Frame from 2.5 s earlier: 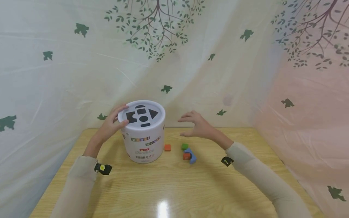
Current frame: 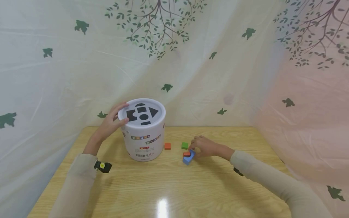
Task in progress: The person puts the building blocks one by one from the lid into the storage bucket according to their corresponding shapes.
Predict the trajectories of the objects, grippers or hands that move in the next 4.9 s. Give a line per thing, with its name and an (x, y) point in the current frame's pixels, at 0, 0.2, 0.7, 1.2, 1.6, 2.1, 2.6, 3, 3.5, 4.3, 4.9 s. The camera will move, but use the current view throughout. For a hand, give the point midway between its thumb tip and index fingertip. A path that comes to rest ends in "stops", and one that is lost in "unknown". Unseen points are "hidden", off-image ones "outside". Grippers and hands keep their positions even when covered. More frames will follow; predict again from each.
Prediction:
blue arch block: (189, 158) (189, 158) (188, 157) (186, 145) (183, 129) (165, 114) (145, 111) (134, 111) (132, 113) hidden hidden
right hand: (192, 154) (192, 156) (192, 154) (192, 143) (189, 130) (172, 117) (152, 116) (139, 116) (136, 116) (134, 116) (137, 113)

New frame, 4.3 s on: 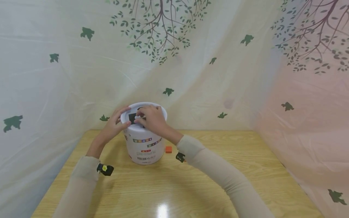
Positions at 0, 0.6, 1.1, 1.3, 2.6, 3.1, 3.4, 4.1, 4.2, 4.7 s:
green block: (186, 149) (186, 149) (186, 149) (186, 149) (186, 149) (186, 149) (186, 148) (186, 148) (186, 148) (185, 140)
right hand: (136, 119) (139, 116) (152, 115) (161, 118) (187, 145) (187, 148) (187, 149) (187, 149) (187, 149) (186, 140)

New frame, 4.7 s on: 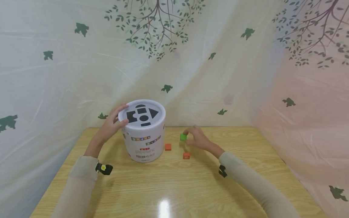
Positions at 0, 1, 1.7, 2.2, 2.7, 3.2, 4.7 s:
green block: (183, 137) (174, 108) (153, 104) (144, 106) (142, 108) (141, 110) hidden
right hand: (185, 138) (176, 109) (155, 105) (145, 106) (143, 108) (143, 108) (171, 116)

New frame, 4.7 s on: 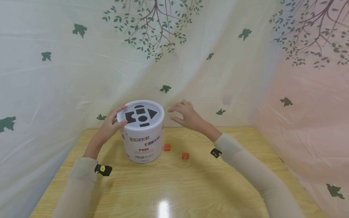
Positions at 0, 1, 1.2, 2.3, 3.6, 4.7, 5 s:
red-orange cube with white print: (185, 156) (185, 156) (186, 156) (184, 157) (178, 135) (160, 105) (152, 104)
right hand: (170, 116) (185, 156) (185, 157) (185, 157) (179, 136) (161, 106) (153, 105)

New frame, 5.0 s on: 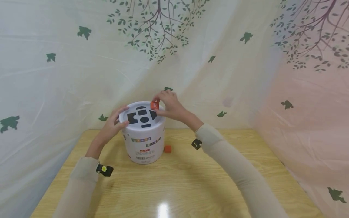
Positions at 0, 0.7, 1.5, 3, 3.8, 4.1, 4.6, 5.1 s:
red-orange cube with white print: (154, 105) (145, 108) (142, 111) hidden hidden hidden hidden hidden
right hand: (155, 106) (145, 109) (142, 111) (153, 106) (173, 127) (172, 137) (169, 144) (168, 147)

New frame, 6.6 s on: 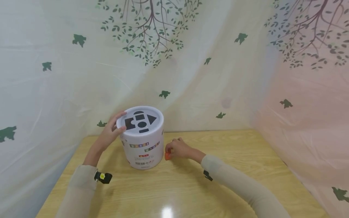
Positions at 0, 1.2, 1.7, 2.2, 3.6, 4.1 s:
plain orange block: (167, 156) (174, 139) (175, 121) (164, 113) (142, 128) hidden
right hand: (168, 155) (174, 138) (176, 120) (165, 112) (144, 128) (144, 128)

